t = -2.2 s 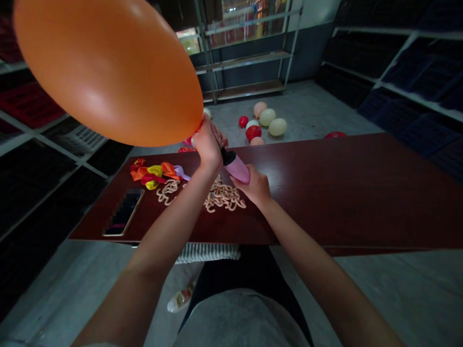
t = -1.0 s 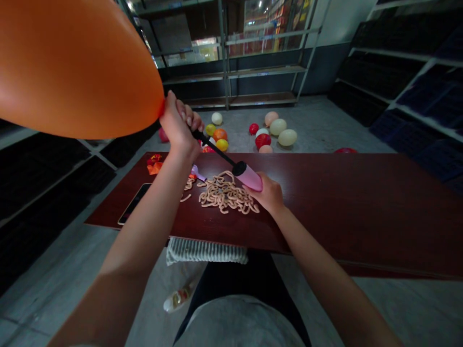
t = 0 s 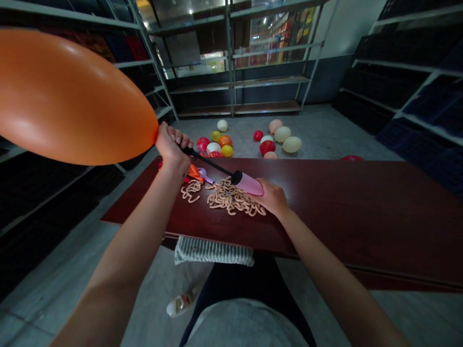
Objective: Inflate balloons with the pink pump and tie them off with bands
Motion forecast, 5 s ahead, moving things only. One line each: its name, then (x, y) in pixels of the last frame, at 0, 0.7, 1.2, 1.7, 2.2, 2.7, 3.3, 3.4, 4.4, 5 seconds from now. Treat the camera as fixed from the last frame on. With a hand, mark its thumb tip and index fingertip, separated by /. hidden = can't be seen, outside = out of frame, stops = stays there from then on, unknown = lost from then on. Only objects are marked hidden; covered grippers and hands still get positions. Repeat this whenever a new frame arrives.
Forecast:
orange balloon: (69, 98) (171, 70) (119, 61) (71, 110) (168, 93) (96, 110) (95, 107) (104, 93) (54, 126) (147, 93)
pink hand pump: (245, 182) (261, 171) (254, 172) (250, 178) (261, 175) (248, 178) (249, 181) (251, 180) (240, 186) (259, 176)
left hand: (166, 120)/(172, 139) (243, 104)/(244, 127) (215, 112)/(217, 131) (171, 113)/(179, 135) (233, 127)/(239, 146) (189, 121)/(196, 143) (179, 120)/(188, 141) (189, 117)/(199, 139) (158, 134)/(163, 152) (226, 129)/(233, 148)
right hand: (247, 194)/(252, 182) (255, 183)/(263, 178) (253, 186)/(260, 177) (250, 191)/(257, 180) (255, 186)/(263, 178) (251, 190)/(258, 180) (253, 190)/(258, 183) (254, 189)/(259, 182) (245, 196)/(251, 185) (256, 187)/(264, 179)

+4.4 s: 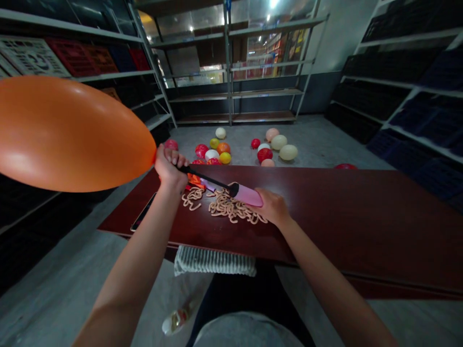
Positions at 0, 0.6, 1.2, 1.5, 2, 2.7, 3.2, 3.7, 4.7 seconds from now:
orange balloon: (65, 135) (157, 105) (85, 142) (73, 144) (164, 93) (61, 131) (153, 134) (184, 123) (143, 109)
pink hand pump: (242, 194) (260, 184) (247, 191) (242, 192) (262, 185) (252, 191) (257, 189) (264, 184) (261, 185)
left hand: (163, 143)/(168, 160) (229, 138)/(236, 157) (177, 140)/(183, 158) (160, 145)/(168, 162) (232, 140)/(240, 162) (172, 132)/(180, 154) (209, 139)/(216, 157) (232, 136)/(238, 156) (218, 136)/(226, 153)
right hand: (247, 203)/(252, 192) (257, 195)/(265, 186) (251, 201)/(257, 190) (248, 203)/(254, 192) (258, 196)/(267, 189) (257, 200)/(263, 191) (260, 197)/(266, 190) (264, 193)/(269, 186) (259, 195)/(270, 189)

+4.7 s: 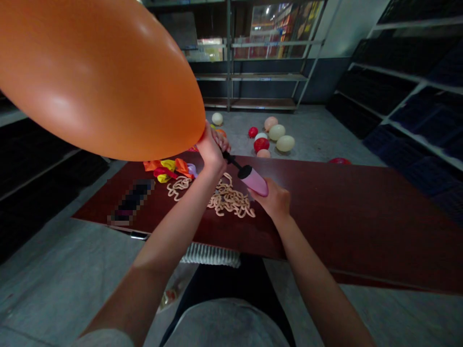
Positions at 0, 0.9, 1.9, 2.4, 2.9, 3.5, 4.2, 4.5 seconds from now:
orange balloon: (103, 75) (27, 146) (157, 94) (12, 133) (60, 86) (170, 107) outside outside
pink hand pump: (251, 178) (233, 190) (250, 176) (235, 187) (246, 181) (253, 177) (255, 199) (209, 196)
left hand: (205, 120)/(214, 140) (144, 143)/(151, 161) (222, 125)/(225, 145) (146, 131)/(153, 151) (185, 114)/(195, 138) (229, 132)/(233, 151) (114, 168)/(129, 190) (85, 205)/(98, 229)
right hand: (249, 188)/(260, 182) (238, 199)/(248, 187) (247, 187)/(257, 180) (239, 196)/(248, 185) (246, 191)/(255, 182) (251, 186)/(261, 174) (245, 202)/(239, 190) (207, 206)/(192, 203)

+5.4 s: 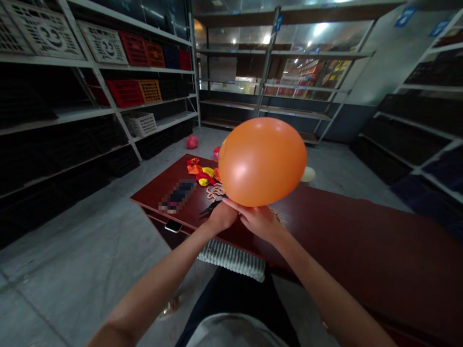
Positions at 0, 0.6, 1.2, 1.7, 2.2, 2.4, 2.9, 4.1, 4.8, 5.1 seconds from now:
orange balloon: (262, 162) (303, 171) (325, 160) (318, 161) (328, 138) (326, 124) (310, 130) (302, 137) (300, 143) (310, 148)
beige tie band: hidden hidden hidden (278, 215) (293, 181) (306, 160) (283, 152) (310, 142) (307, 144) (294, 145)
left hand: (243, 209)/(247, 210) (284, 211)/(278, 213) (285, 200)/(283, 195) (281, 210)/(275, 212) (292, 161)/(296, 160) (305, 147)/(306, 139) (293, 137)/(292, 139) (306, 146)/(311, 147) (309, 142)/(310, 142) (300, 135)/(300, 137)
right hand: (242, 212)/(225, 199) (292, 214)/(282, 211) (302, 194)/(298, 192) (301, 196)/(296, 195) (310, 171)/(305, 171) (312, 152)/(305, 154) (300, 148)/(296, 151) (318, 140)/(302, 136) (321, 138)/(311, 143) (291, 152)/(288, 157)

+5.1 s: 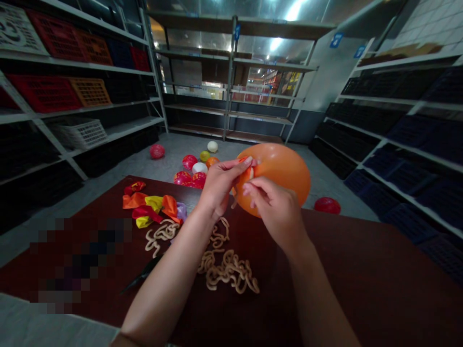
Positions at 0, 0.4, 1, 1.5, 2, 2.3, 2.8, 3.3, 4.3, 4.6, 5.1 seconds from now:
orange balloon: (272, 178) (274, 139) (270, 137) (267, 133) (279, 159) (281, 162) (268, 160) (263, 184) (276, 168) (277, 162) (278, 158)
beige tie band: (250, 174) (258, 189) (270, 184) (282, 180) (329, 223) (305, 221) (287, 194) (286, 182) (288, 196) (282, 185) (271, 183)
left hand: (256, 160)/(258, 162) (270, 166)/(272, 164) (280, 173)/(289, 168) (282, 177)/(293, 174) (289, 193)/(298, 204) (286, 197)/(296, 185) (280, 181)/(276, 184) (275, 168)/(268, 178) (292, 187)/(292, 191) (284, 176)/(280, 176) (265, 163)/(251, 180)
right hand: (248, 185)/(245, 190) (248, 187)/(250, 174) (262, 184)/(257, 192) (266, 196)/(264, 200) (310, 196)/(320, 218) (294, 197)/(301, 218) (285, 179)/(286, 196) (285, 191)/(278, 187) (279, 182)/(279, 196) (273, 185)/(268, 197) (271, 186)/(266, 193)

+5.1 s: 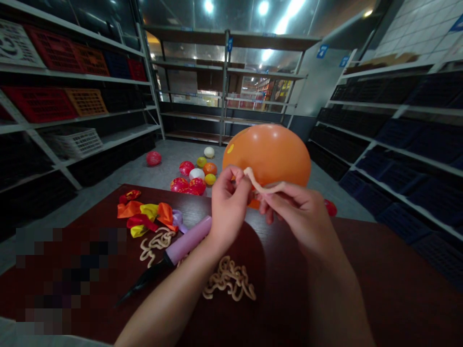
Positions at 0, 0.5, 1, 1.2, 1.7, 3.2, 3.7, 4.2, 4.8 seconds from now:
orange balloon: (266, 164) (262, 177) (261, 164) (253, 158) (254, 154) (271, 145) (263, 154) (257, 155) (265, 131)
beige tie band: (260, 188) (269, 181) (266, 178) (265, 179) (261, 183) (231, 177) (239, 178) (228, 177) (250, 168)
left hand: (254, 169)/(242, 186) (273, 181)/(276, 175) (267, 183)/(267, 178) (266, 183)/(264, 182) (258, 180)/(259, 188) (216, 147)/(225, 168) (232, 161)/(226, 154) (222, 161)/(215, 158) (246, 162)/(245, 157)
right hand: (259, 191)/(256, 198) (275, 178)/(268, 186) (272, 181)/(264, 184) (271, 183)/(263, 183) (268, 186)/(259, 182) (250, 195)/(245, 206) (253, 193)/(251, 205) (245, 197)/(243, 209) (286, 187)/(279, 197)

